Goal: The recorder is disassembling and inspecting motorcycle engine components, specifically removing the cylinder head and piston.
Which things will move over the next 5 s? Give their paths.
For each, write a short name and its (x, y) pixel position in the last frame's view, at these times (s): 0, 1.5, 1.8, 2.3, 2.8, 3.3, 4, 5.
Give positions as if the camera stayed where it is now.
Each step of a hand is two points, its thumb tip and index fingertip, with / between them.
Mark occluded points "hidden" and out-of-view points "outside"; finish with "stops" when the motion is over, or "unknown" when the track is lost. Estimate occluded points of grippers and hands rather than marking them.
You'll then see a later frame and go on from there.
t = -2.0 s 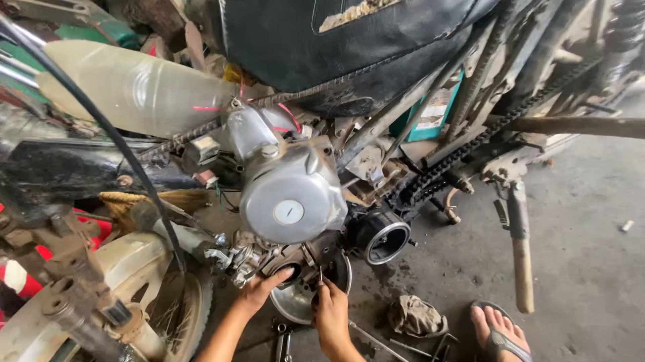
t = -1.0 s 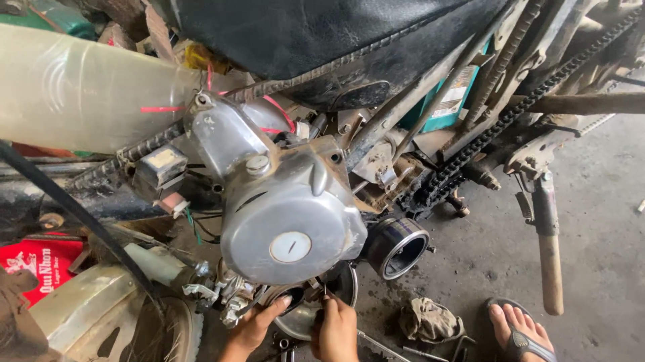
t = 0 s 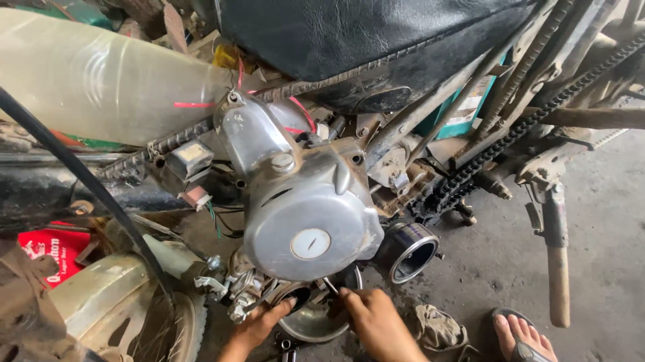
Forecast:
finned cylinder head: (290, 293) (278, 298) (276, 295) (277, 297) (268, 295) (264, 290) (274, 291) (279, 292)
carburetor with intake pipe: (242, 290) (242, 290) (242, 290) (242, 290) (242, 290) (242, 290) (220, 266) (220, 250)
small metal wrench: (332, 288) hidden (292, 292) (290, 287) hidden hidden (323, 287) hidden
left hand: (285, 305)/(293, 298) (280, 314)/(283, 300) (280, 311)/(281, 298) (285, 310)/(284, 315) (273, 311)/(275, 298) (266, 312)/(268, 296) (277, 315)/(263, 273) (244, 274)/(252, 257)
right hand: (342, 295)/(345, 315) (308, 284)/(297, 280) (289, 301)/(284, 285) (269, 279)/(275, 278) (278, 273)/(279, 280) (279, 270)/(279, 279) (333, 293)/(331, 297) (314, 280)/(298, 296)

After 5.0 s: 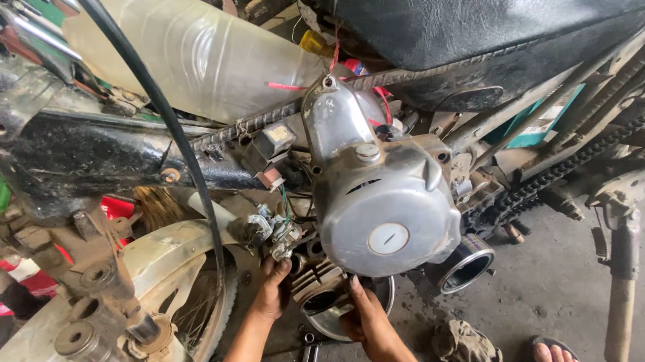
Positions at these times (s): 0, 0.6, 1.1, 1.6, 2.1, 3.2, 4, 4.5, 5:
carburetor with intake pipe: (274, 233) (267, 228) (269, 220) (278, 213) stops
left hand: (285, 260)/(291, 245) (287, 258)/(298, 243) (281, 249)/(300, 249) (273, 233)/(305, 233) (290, 230)/(316, 234) (223, 266)/(241, 247) (274, 247)/(304, 248) (267, 250)/(303, 248) (265, 252)/(301, 249)

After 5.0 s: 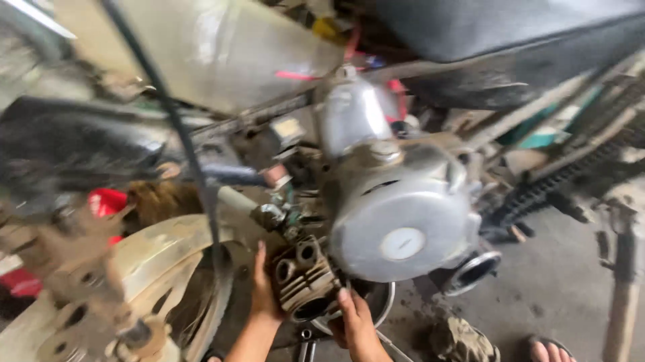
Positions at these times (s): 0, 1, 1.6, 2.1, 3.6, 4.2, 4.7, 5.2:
finned cylinder head: (305, 282) (304, 277) (285, 291) (296, 282) (285, 285) (287, 283) (292, 282) (284, 290)
small metal wrench: hidden (347, 283) (325, 292) (340, 291) (326, 293) (327, 293) (331, 290) (327, 298)
left hand: (260, 244)/(296, 243) (259, 241)/(294, 243) (242, 254)/(275, 248) (263, 248)/(293, 250) (250, 252)/(279, 249) (248, 252)/(276, 247) (237, 246)/(267, 239) (241, 253)/(275, 246)
right hand: (347, 284)/(335, 291) (335, 294)/(328, 295) (326, 299)/(314, 300) (336, 295)/(327, 297) (315, 303)/(323, 286) (307, 308)/(314, 287) (302, 310)/(312, 290) (299, 315)/(312, 289)

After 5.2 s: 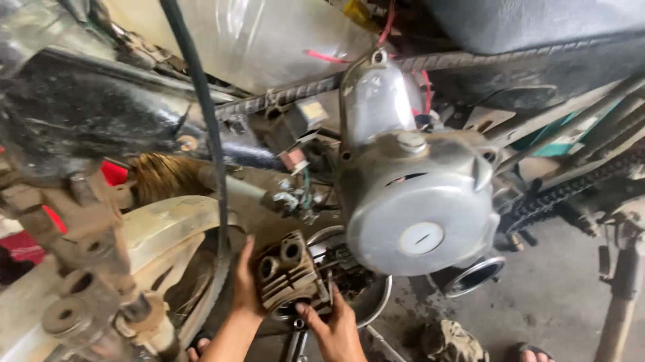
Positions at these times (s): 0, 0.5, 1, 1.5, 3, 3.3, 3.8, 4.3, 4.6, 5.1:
finned cylinder head: (288, 277) (255, 266) (290, 297) (384, 328) (511, 301) (514, 297) (508, 303) stops
small metal wrench: (331, 288) hidden hidden hidden (534, 333) (521, 328) (495, 319) (408, 283) hidden hidden
finned cylinder barrel: (342, 262) hidden hidden hidden hidden hidden hidden hidden hidden (371, 239)
left hand: (246, 238)/(280, 232) (290, 279)/(312, 271) (328, 307)/(308, 289) (332, 317)/(333, 310) (324, 307)/(329, 309) (307, 288)/(311, 286) (352, 263)/(336, 235) (387, 272)/(379, 240) (390, 273)/(376, 234) (384, 269)/(348, 199)
right hand: (302, 303)/(316, 278) (426, 359)/(436, 331) (516, 359)/(518, 341) (410, 344)/(412, 317) (520, 317)/(521, 317) (497, 301)/(538, 310) (487, 306)/(507, 300) (409, 294)/(420, 262) (420, 280)/(421, 256) (436, 258)/(436, 259)

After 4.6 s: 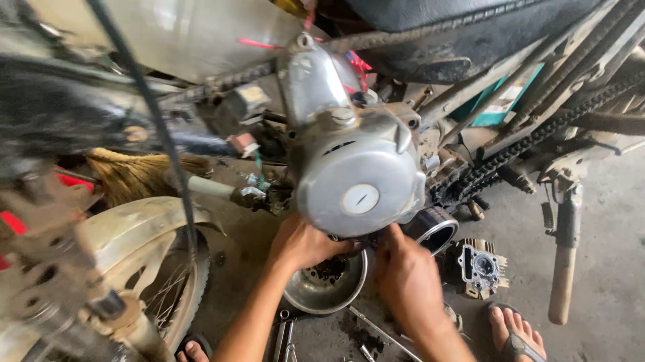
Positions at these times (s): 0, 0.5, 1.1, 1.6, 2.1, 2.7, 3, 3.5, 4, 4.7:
finned cylinder barrel: hidden (338, 221) (335, 217) (332, 223) (327, 223) (316, 228) (316, 230) (316, 238) (318, 239) (320, 244)
left hand: (358, 248)/(345, 216) (352, 246)/(314, 185) (349, 245)/(324, 185) (342, 252)/(315, 199) (335, 262)/(312, 200) (327, 264)/(288, 199) (328, 265)/(290, 200) (326, 262)/(302, 197) (328, 259)/(299, 192) (289, 253)/(282, 216)
right hand: (382, 249)/(381, 227) (396, 229)/(398, 229) (395, 233)/(398, 227) (396, 226)/(393, 223) (373, 237)/(371, 213) (411, 350)/(409, 343) (409, 299)/(405, 271) (376, 261)/(382, 243) (369, 276)/(367, 267) (386, 311)/(387, 307)

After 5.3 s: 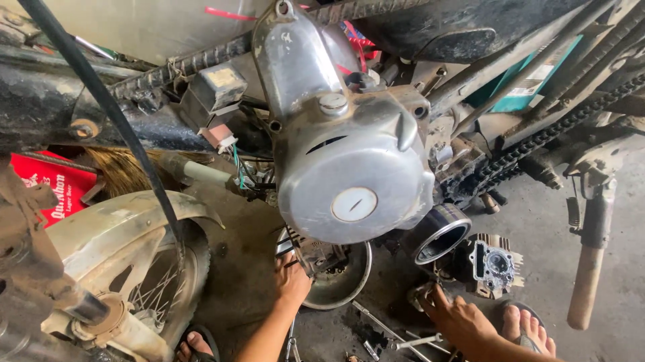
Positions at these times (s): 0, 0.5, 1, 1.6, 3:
finned cylinder barrel: (317, 252) (311, 259) (310, 259) (314, 254) (302, 256)
crumpled dirty rag: (427, 300) (429, 307) (426, 304) hidden (440, 319)
left hand: (309, 273)/(301, 253) (329, 292)/(313, 279) (320, 299)/(313, 288) (330, 257)/(284, 194) (315, 267)/(283, 204)
right hand: (450, 320)/(427, 296) (443, 315)/(437, 309) (438, 317)/(431, 294) (404, 324)/(397, 304) (408, 270)/(429, 212)

